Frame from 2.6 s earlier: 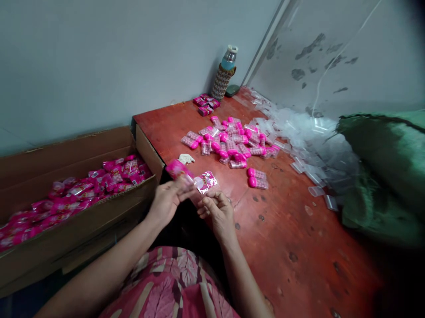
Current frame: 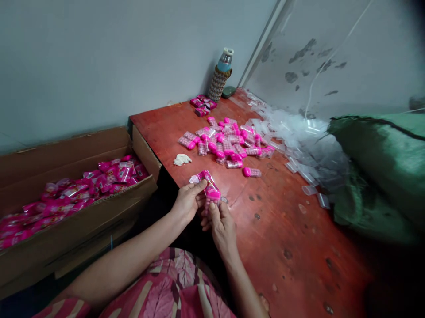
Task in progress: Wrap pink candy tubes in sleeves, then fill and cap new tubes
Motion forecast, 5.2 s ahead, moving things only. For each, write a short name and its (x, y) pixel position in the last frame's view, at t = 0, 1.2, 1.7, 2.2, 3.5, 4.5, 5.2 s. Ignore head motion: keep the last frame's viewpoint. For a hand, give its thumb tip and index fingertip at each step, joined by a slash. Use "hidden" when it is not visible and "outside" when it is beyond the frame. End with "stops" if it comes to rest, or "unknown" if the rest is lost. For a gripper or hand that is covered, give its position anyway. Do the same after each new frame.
clear candy tube with pink cap: (213, 201) (197, 184) hidden hidden hidden hidden hidden
clear candy tube with pink cap: (252, 172) (252, 172) (252, 172) (252, 172) (252, 172) (225, 194) (221, 196)
pink printed sleeve: (207, 182) (193, 178) hidden hidden hidden hidden hidden
pink printed sleeve: hidden hidden hidden (206, 182) (205, 195) (200, 181) (195, 181)
left hand: (207, 181)/(206, 185) (195, 186)/(199, 190) (201, 181)/(204, 177) (202, 181)/(205, 177) (208, 189)/(207, 194) (199, 176)/(199, 177) (194, 177)/(192, 177)
right hand: (212, 203)/(208, 208) (211, 199)/(214, 195) (215, 199)/(213, 201) (214, 187)/(213, 185) (213, 185)/(212, 179) (226, 195)/(220, 198) (220, 201)/(219, 195)

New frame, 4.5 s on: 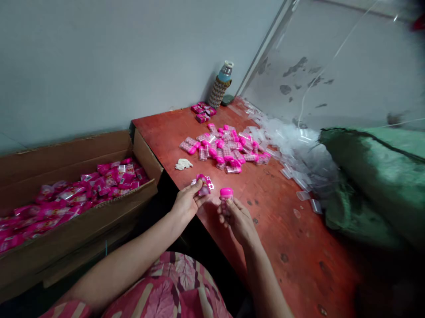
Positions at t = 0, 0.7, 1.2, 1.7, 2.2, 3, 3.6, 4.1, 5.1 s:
clear candy tube with pink cap: (226, 199) (222, 200) (222, 204) (212, 204) (212, 201) (212, 196) hidden hidden hidden
pink printed sleeve: (202, 185) (197, 186) (199, 188) (201, 187) (209, 185) (210, 190) hidden hidden hidden
pink printed sleeve: hidden hidden hidden hidden hidden hidden hidden (215, 185) (194, 187)
left hand: (201, 181)/(200, 182) (196, 182)/(194, 182) (198, 183)/(197, 183) (202, 183)/(202, 186) (214, 192)/(212, 194) (214, 200)/(214, 206) (203, 189)/(204, 181) (207, 190)/(211, 182) (193, 186)/(193, 189)
right hand: (227, 199)/(221, 203) (221, 205)/(220, 200) (221, 209)/(219, 214) (212, 208)/(210, 211) unknown

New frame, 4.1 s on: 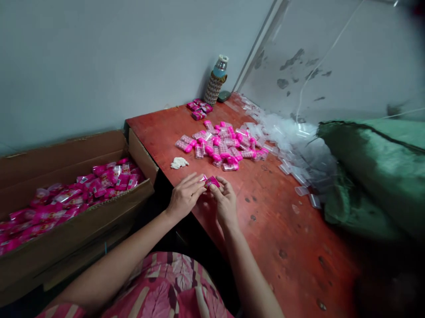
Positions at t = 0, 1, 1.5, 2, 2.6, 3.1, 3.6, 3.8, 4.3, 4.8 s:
clear candy tube with pink cap: hidden hidden (232, 177) (233, 203) (231, 210) (231, 209) (229, 211) (228, 208) (229, 197) (229, 190)
pink printed sleeve: (211, 183) (190, 185) (207, 188) (234, 218) (233, 221) (230, 220) (230, 220) (227, 215) (227, 211) (217, 200)
left hand: (204, 188)/(207, 180) (189, 185)/(189, 188) (203, 189)/(203, 193) (231, 214)/(231, 221) (226, 216)/(226, 221) (225, 214)/(224, 220) (226, 215)/(226, 221) (225, 214)/(223, 221) (223, 213)/(224, 221) (216, 199)/(218, 202)
right hand: (214, 185)/(218, 178) (229, 160)/(233, 154) (241, 174)/(239, 180) (253, 201)/(241, 198) (233, 206)/(231, 208) (232, 204)/(235, 208) (229, 204)/(225, 204) (227, 202)/(227, 205) (233, 186)/(225, 194) (232, 197)/(227, 192)

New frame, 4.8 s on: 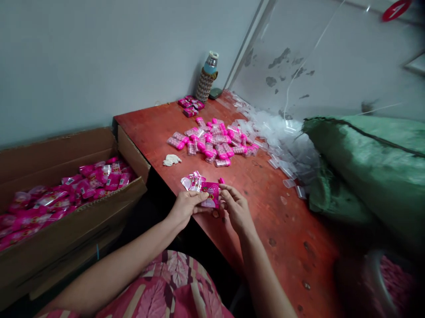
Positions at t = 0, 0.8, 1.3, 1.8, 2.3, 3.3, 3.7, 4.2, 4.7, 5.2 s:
clear candy tube with pink cap: (221, 185) (219, 192) (219, 194) (220, 195) (220, 197) (212, 200) (206, 198) (201, 196) (202, 193) (200, 192)
pink printed sleeve: (210, 195) (198, 186) (195, 187) (192, 184) (192, 184) (188, 181) (189, 183) (193, 181) (199, 181) (198, 181)
left hand: (209, 194)/(211, 197) (198, 188)/(198, 190) (195, 189)/(195, 191) (191, 187)/(191, 188) (190, 185)/(188, 187) (186, 182)/(186, 183) (188, 183)/(187, 182) (195, 182)/(196, 185) (202, 186)/(202, 194) (202, 188)/(202, 194)
right hand: (224, 192)/(220, 187) (212, 203)/(227, 175) (216, 192)/(213, 186) (211, 191)/(211, 188) (228, 191)/(229, 188) (218, 207)/(219, 198) (204, 205)/(203, 206) (198, 201)/(197, 206) (198, 202)/(199, 207) (202, 203)/(201, 197)

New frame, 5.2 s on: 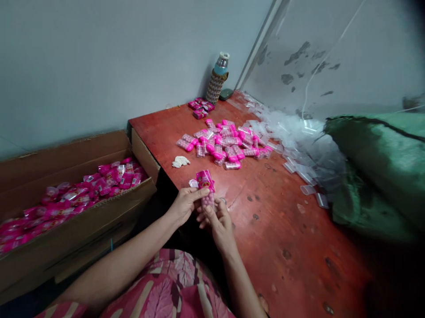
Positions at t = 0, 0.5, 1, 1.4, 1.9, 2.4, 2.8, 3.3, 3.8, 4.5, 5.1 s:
clear candy tube with pink cap: (207, 194) (167, 173) hidden hidden hidden hidden hidden hidden hidden hidden hidden
clear candy tube with pink cap: (232, 165) (232, 165) (232, 165) (232, 165) (232, 165) (232, 165) (233, 171) (235, 182) (204, 198) (204, 195) (202, 191)
pink printed sleeve: (205, 183) (163, 168) hidden hidden hidden hidden hidden hidden hidden hidden hidden
pink printed sleeve: hidden hidden hidden (212, 186) (203, 193) (197, 188) (190, 183) (188, 181) (191, 177) (197, 179) (204, 181)
left hand: (208, 191)/(209, 197) (165, 174)/(174, 177) (208, 192)/(208, 186) (209, 194)/(207, 178) (204, 191)/(204, 196) (199, 184)/(195, 190) (189, 183)/(189, 186) (188, 179)/(188, 181) (190, 177)/(190, 178) (198, 179)/(196, 185) (206, 190)/(204, 198)
right hand: (208, 206)/(208, 200) (208, 199)/(209, 197) (218, 200)/(216, 201) (216, 186)/(220, 179) (232, 159)/(242, 162) (241, 163)/(248, 165) (229, 174)/(236, 170) (231, 185)/(239, 177) (205, 199)/(202, 203) (202, 194)/(203, 200) (204, 196)/(200, 202)

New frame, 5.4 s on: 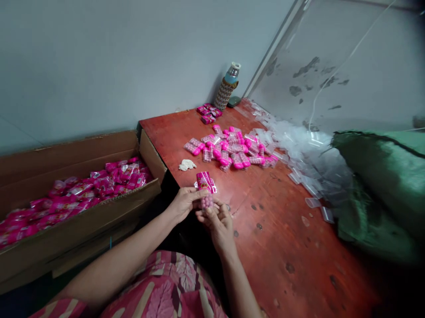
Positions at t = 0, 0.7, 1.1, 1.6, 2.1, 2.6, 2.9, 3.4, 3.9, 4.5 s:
clear candy tube with pink cap: hidden hidden hidden hidden hidden (223, 162) (222, 160) (226, 188) (209, 197) (207, 195)
pink printed sleeve: hidden hidden (209, 187) (209, 185) (191, 185) (190, 186) (185, 179) (191, 177) (194, 179) (201, 179)
left hand: (209, 192)/(208, 197) (198, 186)/(197, 174) (204, 187)/(208, 184) (205, 188)/(209, 191) (191, 185)/(193, 187) (190, 187)/(189, 190) (186, 181)/(185, 182) (192, 177)/(192, 178) (195, 180)/(195, 181) (202, 181)/(202, 189)
right hand: (209, 207)/(211, 199) (222, 199)/(220, 202) (220, 196)/(219, 196) (212, 185)/(218, 177) (202, 183)/(208, 177) (229, 158)/(220, 154) (222, 162)/(223, 161) (227, 192)/(228, 185) (209, 201)/(209, 206) (204, 200)/(203, 205)

